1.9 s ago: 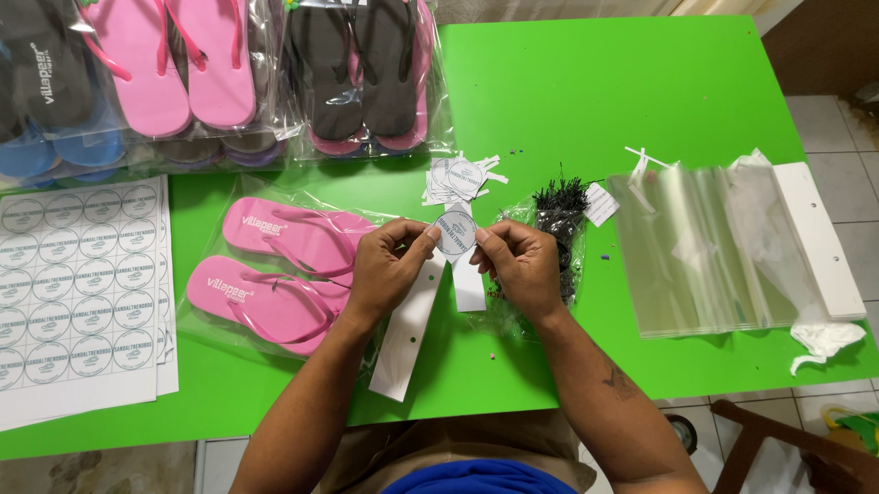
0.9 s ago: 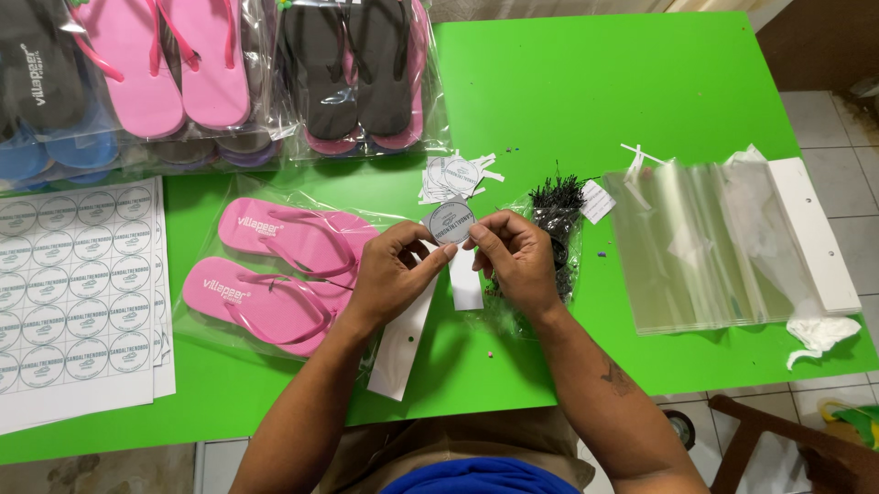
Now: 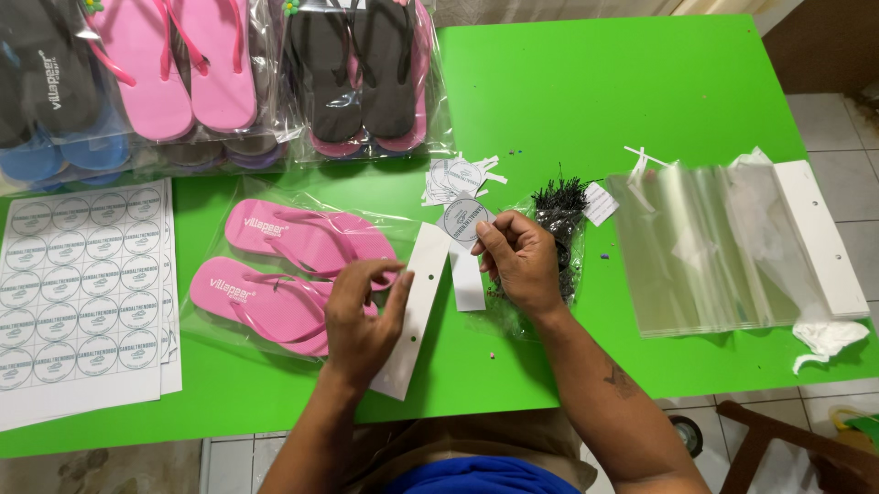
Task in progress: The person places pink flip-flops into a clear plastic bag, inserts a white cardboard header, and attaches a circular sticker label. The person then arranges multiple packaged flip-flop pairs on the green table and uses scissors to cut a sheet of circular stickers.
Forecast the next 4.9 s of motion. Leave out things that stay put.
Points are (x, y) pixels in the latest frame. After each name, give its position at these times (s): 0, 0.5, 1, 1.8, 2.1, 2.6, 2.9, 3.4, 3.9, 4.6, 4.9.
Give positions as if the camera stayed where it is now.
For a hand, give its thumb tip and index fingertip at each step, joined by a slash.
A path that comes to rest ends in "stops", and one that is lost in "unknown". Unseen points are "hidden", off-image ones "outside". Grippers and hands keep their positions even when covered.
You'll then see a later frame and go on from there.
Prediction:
round logo sticker label: (464, 221) (468, 234) (454, 288) (374, 290) (364, 293) (352, 298) (348, 299) (355, 303) stops
bagged pink logo flip-flops: (302, 276) (297, 277) (279, 270) (289, 278) (288, 280) (288, 280) (286, 280) (289, 279) (300, 275) (304, 277) (297, 275)
left hand: (407, 276)/(396, 266) (409, 367)/(393, 338) (381, 374)/(381, 334) (393, 363)/(392, 334) (398, 366)/(394, 337) (398, 366)/(395, 337) (398, 366)/(397, 337) (402, 365)/(399, 336) (409, 373)/(398, 336) (393, 407)/(391, 366) (393, 411)/(393, 377)
right hand: (484, 227)/(485, 240) (487, 234)/(486, 253) (471, 281)/(471, 299) (405, 296)/(398, 309) (377, 288)/(392, 300) (364, 292)/(386, 304) (357, 284)/(379, 302) (365, 301)/(379, 309) (448, 292)/(443, 317) (398, 299)/(400, 245) (394, 296)/(400, 243)

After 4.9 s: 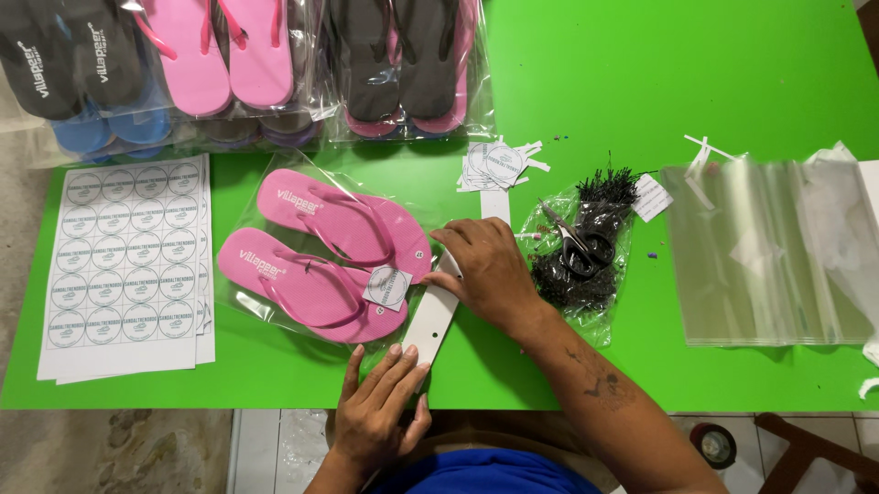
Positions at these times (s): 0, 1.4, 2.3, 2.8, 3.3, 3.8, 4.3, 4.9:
round logo sticker label: (387, 287) (393, 297) (374, 250) (373, 252) (343, 233) (300, 239) (538, 1) outside
bagged pink logo flip-flops: (331, 257) (324, 297) (324, 303) (339, 318) (347, 300) (322, 300) (544, 79) (611, 29)
left hand: (420, 395)/(421, 363) (272, 219)/(244, 195) (309, 191)/(312, 197) (317, 225)/(324, 212) (275, 270)/(277, 256) (308, 354)/(285, 311) (503, 153)/(461, 107) (567, 124)/(516, 65)
right hand: (425, 282)/(434, 229) (444, 239)/(446, 227) (467, 233)/(459, 233) (465, 244)/(448, 227) (446, 327)/(431, 297) (431, 330)/(410, 255) (621, 156)/(633, 89) (654, 81)/(670, 45)

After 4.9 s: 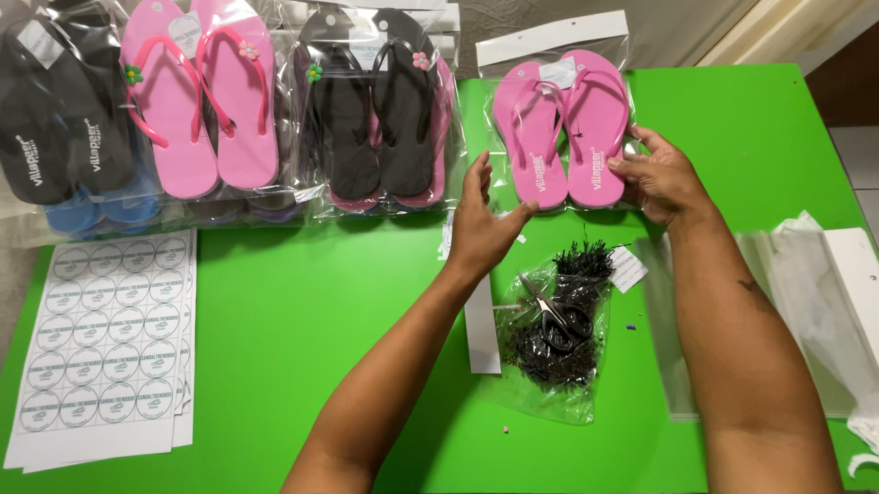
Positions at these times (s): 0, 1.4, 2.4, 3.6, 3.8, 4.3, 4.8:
round logo sticker label: (558, 74) (493, 108) stops
bagged pink logo flip-flops: (563, 128) (501, 165) stops
bagged black logo flip-flops: (58, 110) (58, 110) (58, 110) (58, 110) (32, 140) (2, 143) outside
left hand: (534, 203)/(483, 151) (311, 238)/(297, 229) (194, 188)/(219, 193) (108, 218)/(132, 217) (25, 197)/(70, 191) outside outside
right hand: (614, 160)/(626, 127) (405, 275)/(420, 237) (369, 411)/(369, 395) (369, 404)/(369, 390) (367, 403)/(367, 389) (366, 396)/(368, 384) (365, 394)/(369, 383)

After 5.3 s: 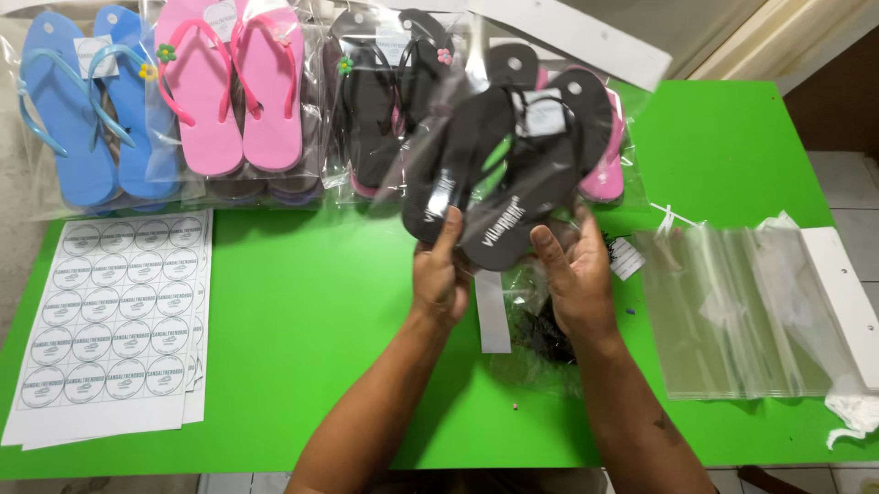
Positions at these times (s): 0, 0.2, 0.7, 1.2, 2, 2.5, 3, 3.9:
bagged black logo flip-flops: (505, 162) (580, 147) (594, 129) (566, 118) (531, 127) (544, 88) (669, 114) (637, 157)
left hand: (452, 213)/(455, 207) (502, 211)/(507, 206) (543, 202)/(527, 186) (416, 231)/(407, 218) (405, 235)/(397, 221) (409, 233)/(399, 220) (412, 232)/(403, 219) (396, 230)/(385, 216)
right hand: (540, 232)/(550, 197) (596, 197)/(601, 178) (637, 149)/(650, 134) (590, 144)/(607, 125) (565, 167)/(587, 173) (593, 125)/(612, 111) (723, 134)/(728, 126) (456, 158)/(481, 167)

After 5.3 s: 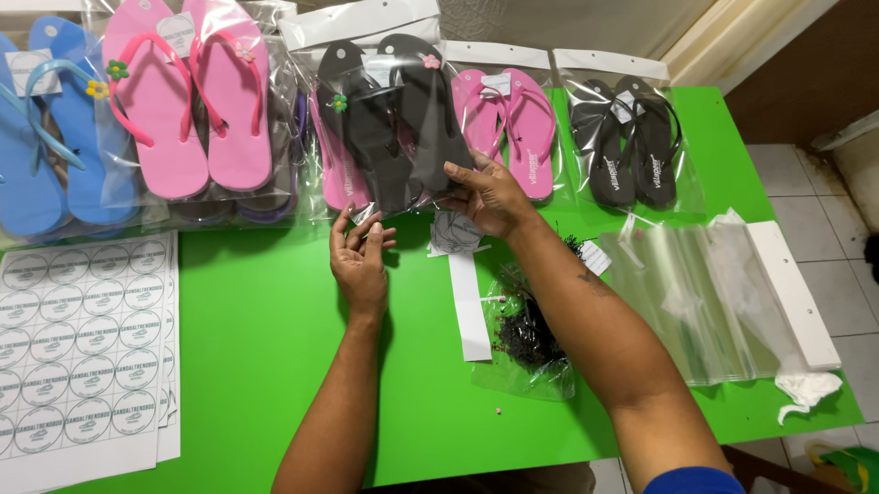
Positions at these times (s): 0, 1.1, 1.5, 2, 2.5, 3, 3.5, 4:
bagged black flip-flops with flowers: (393, 126) (638, 103) (636, 120) (638, 115) (663, 99) (634, 124) stops
bagged pink logo flip-flops: (343, 162) (343, 162) (343, 162) (343, 162) (343, 162) (343, 162) (343, 162) (367, 135)
left hand: (376, 228)/(352, 204) (386, 232)/(366, 210) (390, 231)/(369, 208) (389, 233)/(370, 210) (389, 232)/(369, 209) (365, 231)/(337, 211) (367, 229)/(321, 211) (370, 228)/(334, 210)
right hand: (452, 167)/(445, 155) (666, 148)/(652, 151) (706, 164)/(766, 169) (571, 171)/(619, 112) (613, 163)/(671, 121) (602, 128)/(652, 112) (439, 192)/(453, 199) (428, 173)/(438, 165)

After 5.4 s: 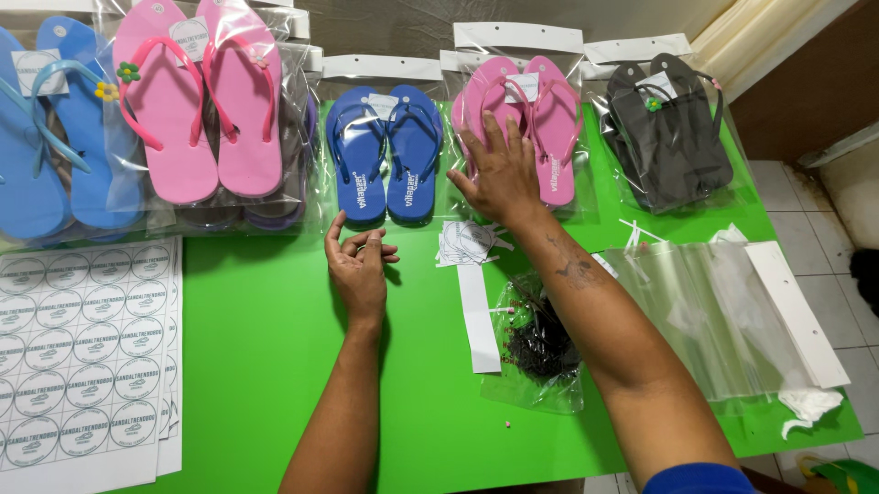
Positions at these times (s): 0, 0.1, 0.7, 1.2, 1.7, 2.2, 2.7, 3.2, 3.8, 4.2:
bagged pink flip-flops with flowers: (200, 99) (200, 99) (200, 99) (200, 99) (202, 97) (268, 192) (293, 171) (525, 107) (547, 121) (547, 121)
left hand: (374, 232)/(342, 211) (375, 232)/(342, 212) (373, 228)/(341, 207) (210, 228)/(205, 224) (206, 167)/(215, 186) (268, 266)/(269, 258) (294, 258)/(264, 237) (489, 196)/(470, 157) (480, 207)/(450, 172) (444, 256)/(431, 231)
right hand: (451, 176)/(466, 126) (453, 178)/(470, 132) (444, 268)/(457, 214) (467, 346)/(474, 323) (451, 342)/(456, 323) (378, 216)/(358, 222) (372, 227)/(371, 193) (565, 176)/(571, 150) (574, 190)/(605, 161) (515, 220)/(541, 185)

